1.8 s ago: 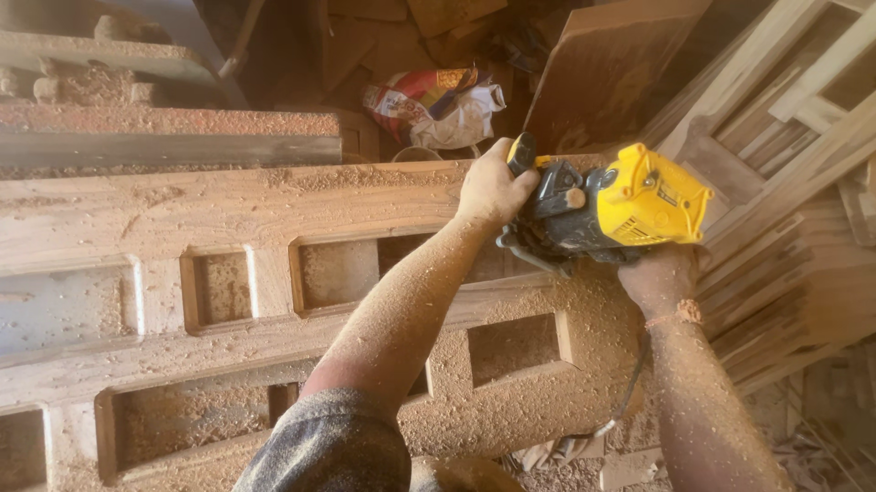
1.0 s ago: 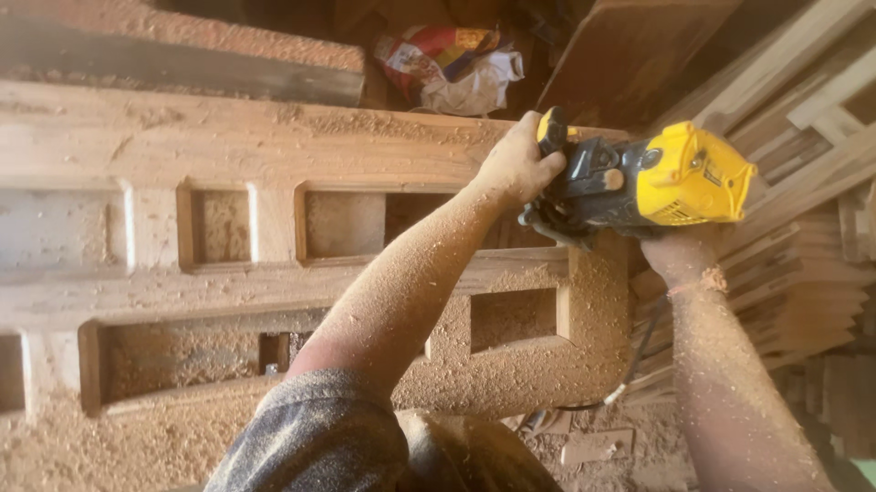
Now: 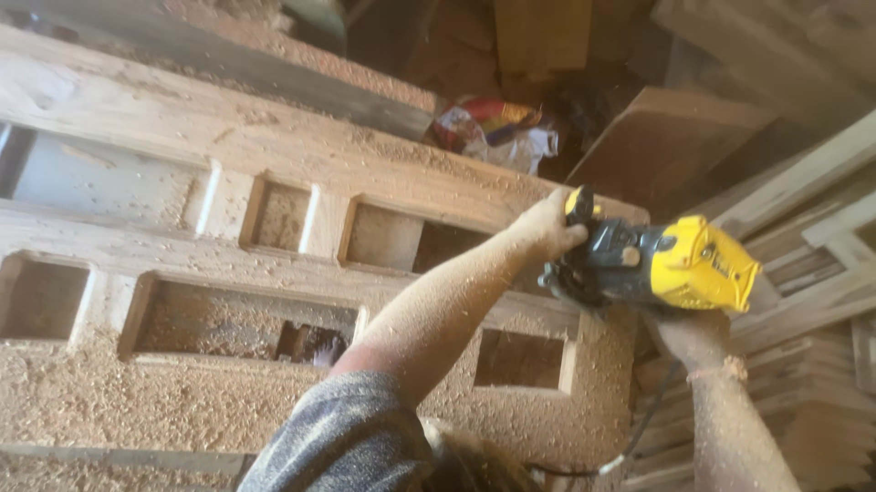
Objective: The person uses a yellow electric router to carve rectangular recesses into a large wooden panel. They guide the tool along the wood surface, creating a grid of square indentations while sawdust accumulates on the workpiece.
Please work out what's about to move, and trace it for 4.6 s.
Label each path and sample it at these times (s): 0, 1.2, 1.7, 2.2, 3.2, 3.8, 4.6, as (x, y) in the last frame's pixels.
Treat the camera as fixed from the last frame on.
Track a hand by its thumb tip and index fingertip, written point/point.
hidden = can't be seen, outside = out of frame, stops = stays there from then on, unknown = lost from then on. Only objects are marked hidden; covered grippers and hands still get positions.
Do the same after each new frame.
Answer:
yellow and black electric router: (649, 267) (638, 309) (630, 311) (625, 311) (596, 307) (579, 302) (548, 291)
left hand: (581, 234)/(569, 198) (572, 265)/(569, 236) (573, 261)/(565, 240) (564, 261)/(561, 237) (528, 264)/(526, 236) (504, 259)/(502, 229) (468, 255)/(470, 227)
right hand: (630, 300)/(666, 270) (625, 351)/(650, 334) (620, 364)/(640, 346) (612, 373)/(641, 346) (592, 360)/(598, 332) (576, 352)/(582, 333) (548, 320)/(552, 304)

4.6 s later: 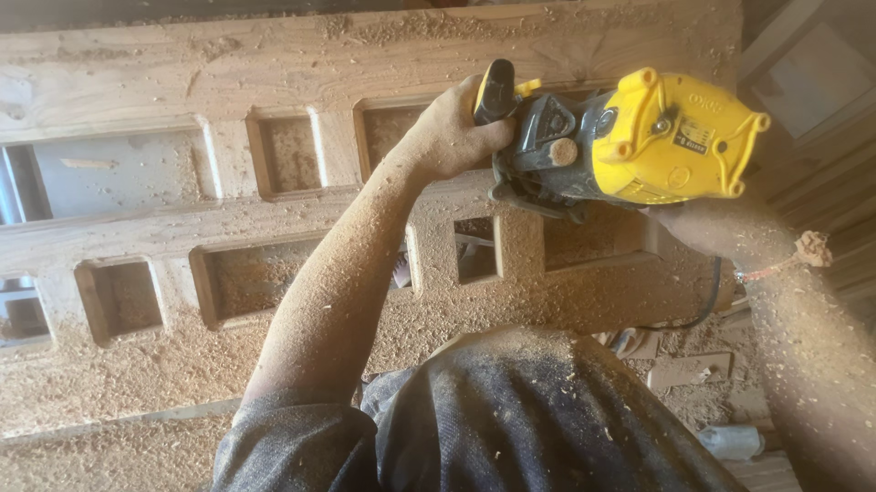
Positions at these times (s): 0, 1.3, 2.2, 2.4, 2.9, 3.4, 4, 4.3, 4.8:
yellow and black electric router: (616, 145) (552, 153) (453, 161) (415, 163) (363, 170) (371, 168) (357, 92) (350, 85) (388, 80)
left hand: (509, 131)/(503, 96) (442, 139)/(435, 116) (373, 153)/(372, 135) (334, 154)/(334, 144) (274, 153)/(284, 132) (273, 127)/(269, 102) (259, 58)/(251, 22) (258, 50)/(251, 16) (286, 39)/(260, 11)
right hand: (621, 179)/(623, 158) (596, 208)/(590, 188) (532, 202)/(537, 196) (499, 203)/(502, 195) (455, 221)/(468, 189) (466, 215)/(473, 192) (448, 167)/(463, 117) (444, 162)/(472, 122) (481, 161)/(490, 163)

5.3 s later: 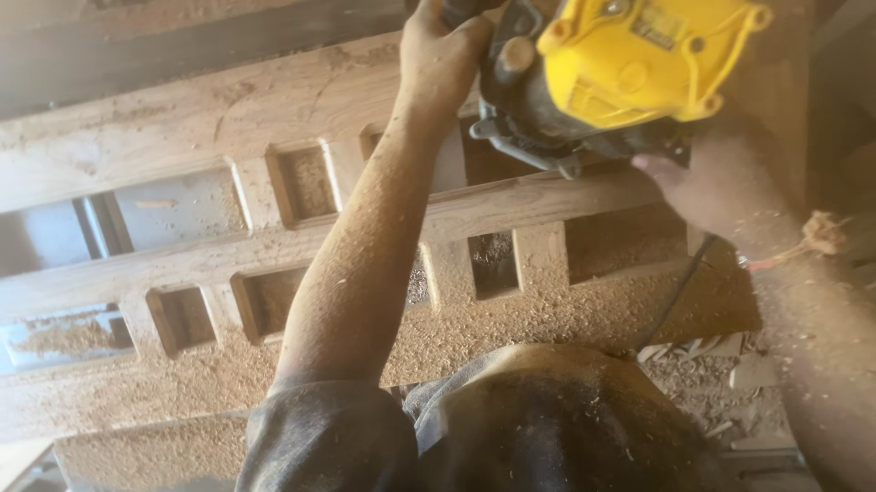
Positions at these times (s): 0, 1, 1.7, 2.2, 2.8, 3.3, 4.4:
yellow and black electric router: (602, 75) (740, 79) (766, 101) (777, 127) (694, 136) (563, 162) (349, 202)
left hand: (481, 28)/(479, 2) outside/(616, 6) (658, 36)/outside (673, 64)/(668, 29) (590, 88)/(585, 54) (461, 125)/(464, 95) (292, 172)/(292, 153)
right hand: (642, 160)/(669, 156) (779, 158)/(804, 129) (769, 204)/(791, 172) (761, 230)/(814, 181) (704, 234)/(730, 199) (606, 245)/(625, 204) (459, 261)/(502, 277)

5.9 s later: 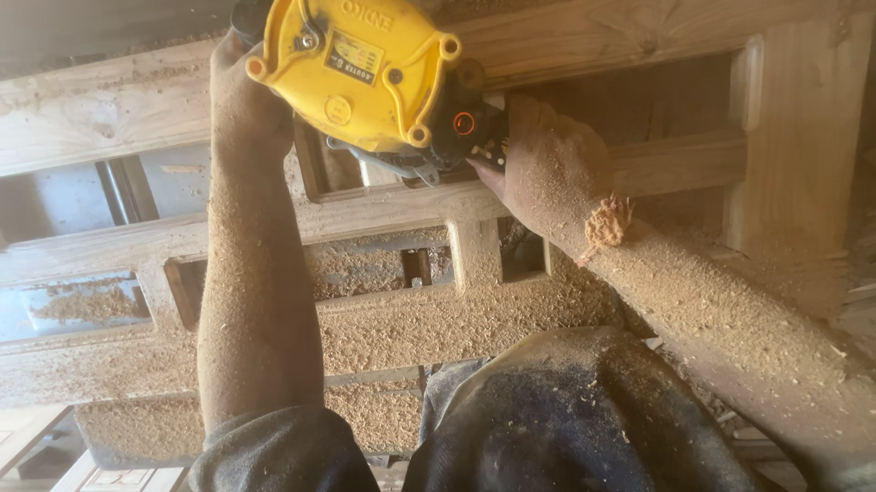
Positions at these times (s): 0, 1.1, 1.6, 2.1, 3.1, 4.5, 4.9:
yellow and black electric router: (372, 85) (724, 57) (783, 75) (784, 72) (797, 125) (388, 147) (439, 196)
left hand: (284, 22)/(292, 5) outside unknown
right hand: (472, 159)/(515, 124) (727, 151)/(772, 140) (790, 144)/(840, 138) (792, 165)/(838, 159) (760, 217)/(801, 212) (478, 230)/(515, 230) (546, 243)/(555, 223)

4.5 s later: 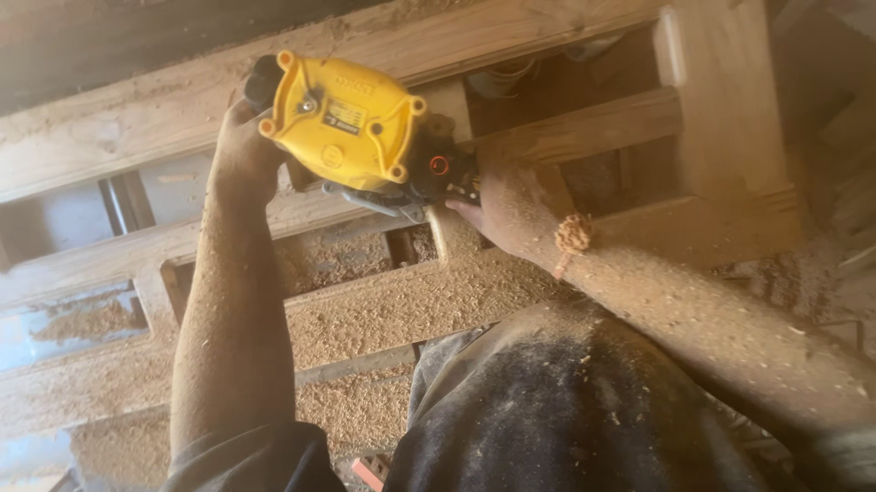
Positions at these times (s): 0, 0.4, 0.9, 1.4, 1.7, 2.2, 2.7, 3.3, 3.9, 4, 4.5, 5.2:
yellow and black electric router: (359, 134) (404, 158) (513, 204) (504, 197) (508, 189) (540, 160) (543, 138) (541, 123) (565, 103) (567, 99) (563, 113) (573, 108)
left hand: (304, 109)/(296, 83) (327, 134)/(320, 119) (423, 205)/(414, 194) (419, 197)/(396, 171) (430, 195)/(415, 174) (440, 189)/(422, 163) (440, 160)/(416, 133) (441, 155)/(416, 123) (458, 151)/(435, 118) (459, 153)/(433, 120) (467, 162)/(438, 133) (469, 158)/(439, 131)
right hand: (452, 209)/(487, 206) (504, 186)/(511, 171) (601, 212)/(601, 195) (585, 209)/(605, 175) (570, 201)/(598, 186) (583, 186)/(605, 159) (572, 168)/(581, 120) (574, 159)/(583, 108) (628, 127)/(629, 90) (636, 121)/(637, 81) (595, 149)/(589, 86) (627, 127)/(625, 96)

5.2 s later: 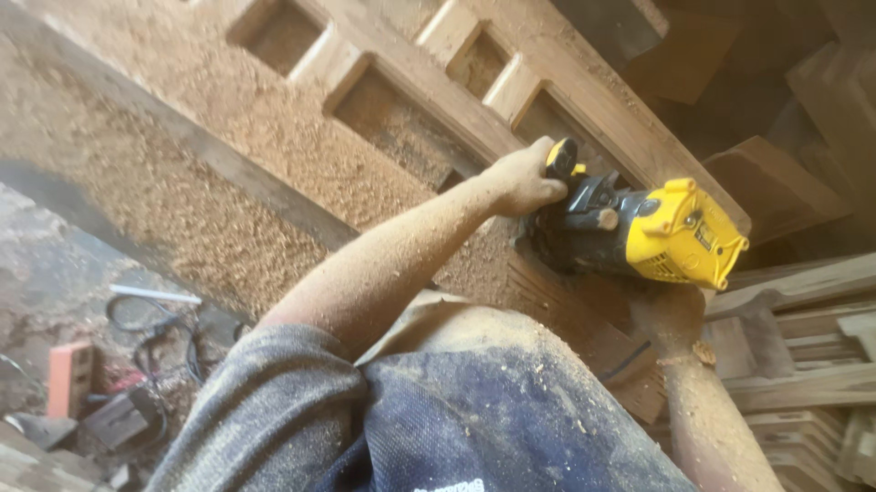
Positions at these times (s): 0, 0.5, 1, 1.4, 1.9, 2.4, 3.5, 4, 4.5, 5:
yellow and black electric router: (630, 230) (609, 250) (591, 278) (588, 286) (584, 293) (566, 289) (560, 269) (575, 248) (592, 223) (595, 220)
left hand: (561, 191)/(552, 158) (547, 207)/(546, 171) (530, 228)/(533, 188) (522, 237)/(522, 193) (516, 240)/(512, 196) (502, 226)/(503, 192) (529, 184)/(537, 154) (550, 165)/(556, 140) (569, 147)/(571, 117) (574, 143)/(573, 115)
right hand: (629, 274)/(642, 256) (615, 299)/(628, 271) (593, 316)/(615, 292) (591, 312)/(617, 289) (588, 311)/(609, 288) (601, 310)/(576, 288) (547, 293)/(567, 270) (550, 288)/(572, 266) (567, 279)/(592, 261) (568, 279)/(594, 272)

